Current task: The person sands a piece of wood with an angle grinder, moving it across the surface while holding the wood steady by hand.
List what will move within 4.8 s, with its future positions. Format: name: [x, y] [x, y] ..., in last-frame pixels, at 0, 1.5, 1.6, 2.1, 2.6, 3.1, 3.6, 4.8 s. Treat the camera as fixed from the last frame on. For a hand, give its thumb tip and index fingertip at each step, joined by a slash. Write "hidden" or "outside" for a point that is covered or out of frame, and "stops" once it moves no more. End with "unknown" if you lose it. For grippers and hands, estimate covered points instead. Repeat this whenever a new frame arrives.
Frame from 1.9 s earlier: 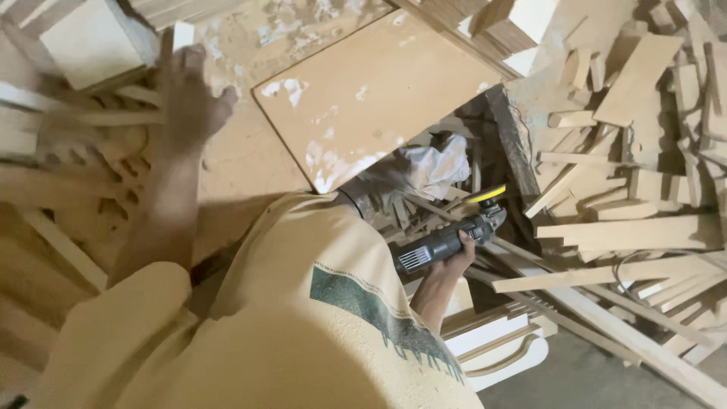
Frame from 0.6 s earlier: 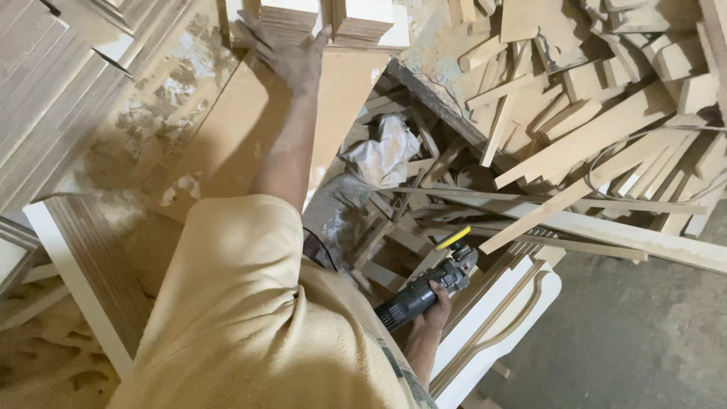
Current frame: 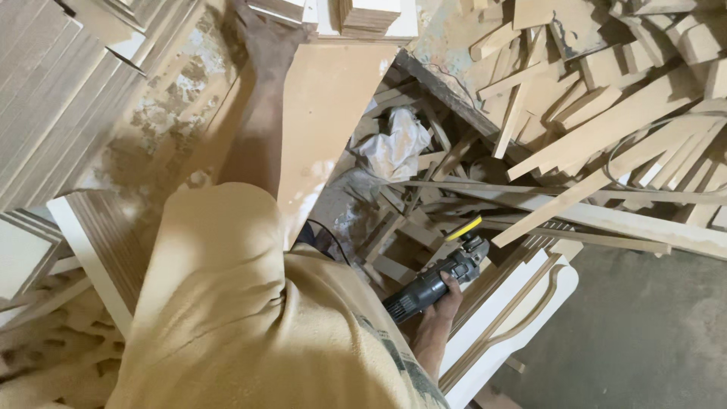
angle grinder with yellow sanding disc: [440, 281] [440, 282] [440, 280] [436, 275] [437, 263] [442, 265] [433, 254] [435, 245]
stack of small wooden pieces: [278, 9] [284, 17] [284, 16] [276, 14] outside [261, 42] [252, 148] [252, 160]
left hand: [316, 27]/[237, 1] [321, 33]/[249, 24] [321, 33]/[250, 23] [289, 10]/[280, 21] outside/[270, 10] [270, 57]/[220, 61] [265, 187]/[227, 131] [279, 198]/[223, 149]
right hand: [443, 274]/[441, 262] [443, 276]/[444, 263] [442, 275]/[443, 262] [440, 269]/[436, 258] [439, 259]/[437, 248] [446, 258]/[443, 247] [438, 250]/[438, 234] [438, 242]/[437, 227]

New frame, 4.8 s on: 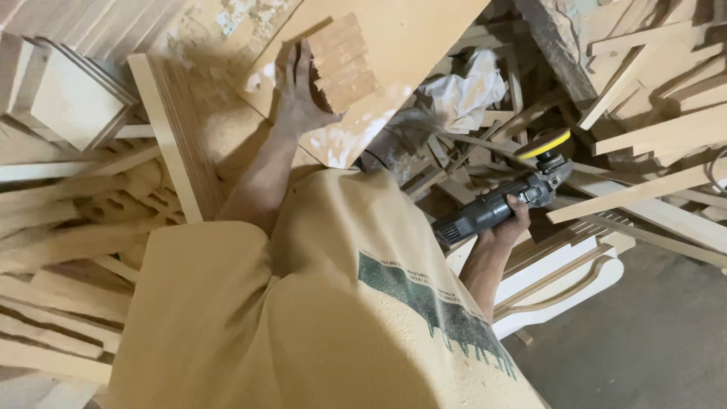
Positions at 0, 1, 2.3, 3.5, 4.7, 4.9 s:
angle grinder with yellow sanding disc: [502, 204] [500, 195] [435, 119] [355, 75] [392, 72] [370, 119]
left hand: [345, 118]/[303, 46] [361, 108]/[352, 27] [342, 119]/[296, 47] [340, 120]/[300, 51] [339, 121]/[298, 50] [345, 119]/[297, 53]
right hand: [509, 201]/[509, 186] [504, 191]/[500, 179] [425, 156]/[441, 131] [377, 108]/[376, 64] [400, 114]/[405, 69] [401, 144]/[396, 110]

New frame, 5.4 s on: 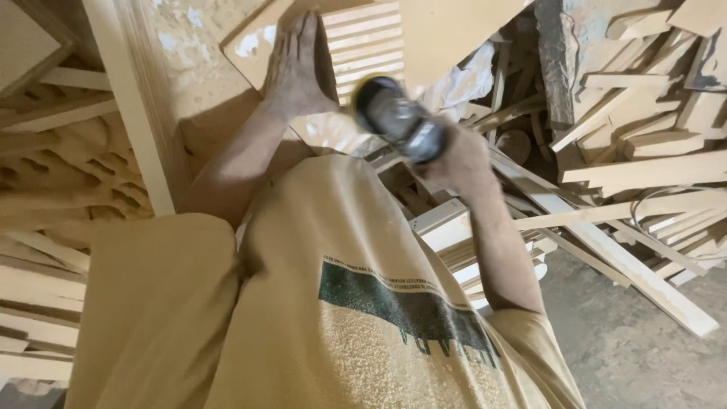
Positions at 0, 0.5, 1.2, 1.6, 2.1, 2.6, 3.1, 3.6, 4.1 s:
angle grinder with yellow sanding disc: [404, 123] [402, 59] [430, 121] [470, 164] [474, 196] [463, 179] [427, 144] [426, 104] [400, 83]
stack of small wooden pieces: [363, 52] [347, 58] [354, 44] [362, 47] [387, 50] [359, 54] [361, 59] [363, 62] [358, 65]
left hand: [340, 105]/[308, 13] [342, 109]/[308, 15] [343, 98]/[304, 6] [362, 105]/[322, 9] [378, 95]/outside [347, 113]/[313, 18] [353, 116]/[315, 26] [363, 119]/[318, 28] [362, 115]/[321, 29]
right hand: [423, 162]/[421, 121] [420, 120]/[426, 72] [429, 166]/[445, 130] [453, 175]/[460, 161] [460, 205]/[461, 186] [442, 196]/[447, 185] [421, 183]/[436, 152] [431, 151]/[435, 108] [417, 131]/[425, 84]

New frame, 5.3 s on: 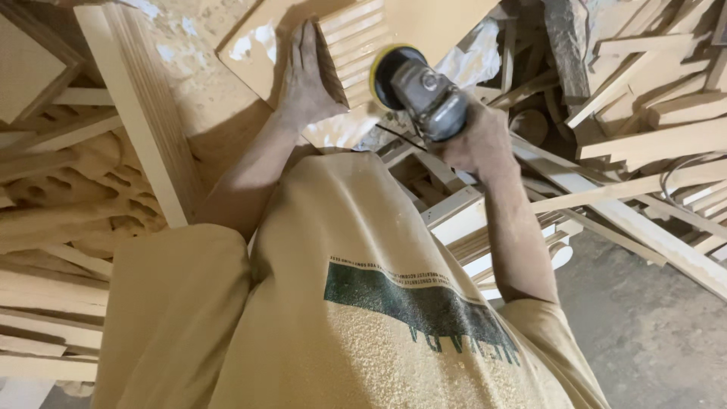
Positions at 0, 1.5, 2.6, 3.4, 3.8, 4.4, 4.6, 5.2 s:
angle grinder with yellow sanding disc: [432, 102] [429, 119] [494, 80] [480, 162] [468, 142] [388, 82] [429, 52] [438, 67]
left hand: [353, 108]/[307, 20] [353, 100]/[304, 19] [357, 102]/[301, 10] [353, 103]/[316, 6] [355, 108]/[302, 18] [356, 112]/[310, 26] stops
right hand: [441, 145]/[445, 104] [437, 163]/[444, 114] [470, 114]/[478, 93] [467, 172]/[468, 163] [446, 167]/[453, 153] [403, 130]/[413, 85] [430, 106]/[434, 63] [443, 117]/[448, 76]

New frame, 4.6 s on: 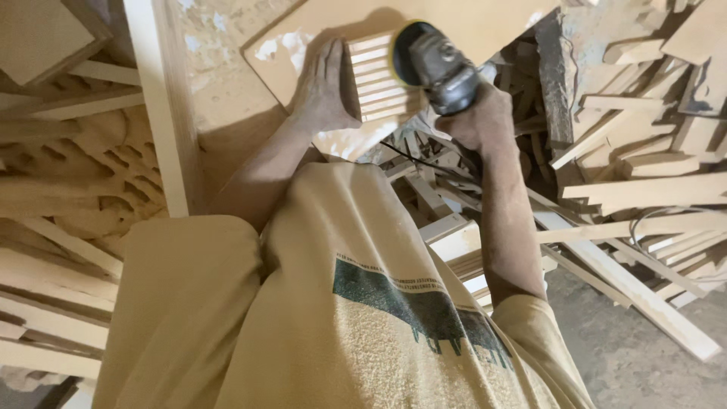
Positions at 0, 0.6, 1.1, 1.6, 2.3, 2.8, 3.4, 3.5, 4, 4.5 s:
angle grinder with yellow sanding disc: [445, 77] [451, 92] [395, 119] [397, 144] [452, 90] [460, 65] [479, 194] [479, 203] [480, 208] [487, 191]
stack of small wooden pieces: [381, 75] [381, 72] [381, 65] [380, 70] [378, 73] [376, 74] [401, 69] [393, 60] [391, 72] [387, 66]
left hand: [365, 124]/[336, 40] [364, 124]/[337, 39] [371, 123]/[337, 37] [355, 120]/[334, 37] [362, 122]/[336, 38] [360, 118]/[335, 38] [406, 115]/[418, 28] [410, 107]/[429, 23] [378, 117]/[369, 36] [382, 123]/[349, 33]
right hand: [441, 127]/[448, 88] [450, 139]/[459, 102] [424, 162]/[422, 121] [416, 182]/[421, 145] [444, 135]/[464, 103] [446, 121]/[469, 83] [468, 197]/[468, 193] [470, 205]/[468, 203] [472, 211]/[470, 203] [466, 205]/[471, 182]

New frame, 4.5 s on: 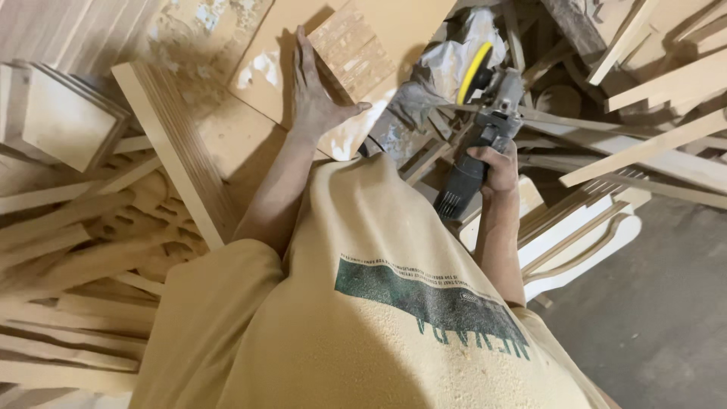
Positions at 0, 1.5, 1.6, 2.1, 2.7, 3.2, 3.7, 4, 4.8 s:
angle grinder with yellow sanding disc: [491, 131] [422, 33] [399, 47] [378, 51] [401, 86] [438, 76] [442, 87] [394, 105] [371, 62]
stack of small wooden pieces: [350, 52] [357, 62] [356, 61] [352, 68] [351, 52] [354, 61] stops
left hand: [369, 108]/[301, 37] [374, 114]/[312, 50] stops
right hand: [472, 154]/[472, 129] [436, 79]/[429, 38] [425, 92]/[413, 46] [410, 94]/[402, 57] [431, 124]/[427, 93] [451, 123]/[450, 85] [456, 127]/[452, 82] [429, 130]/[411, 80] [408, 103]/[397, 59]

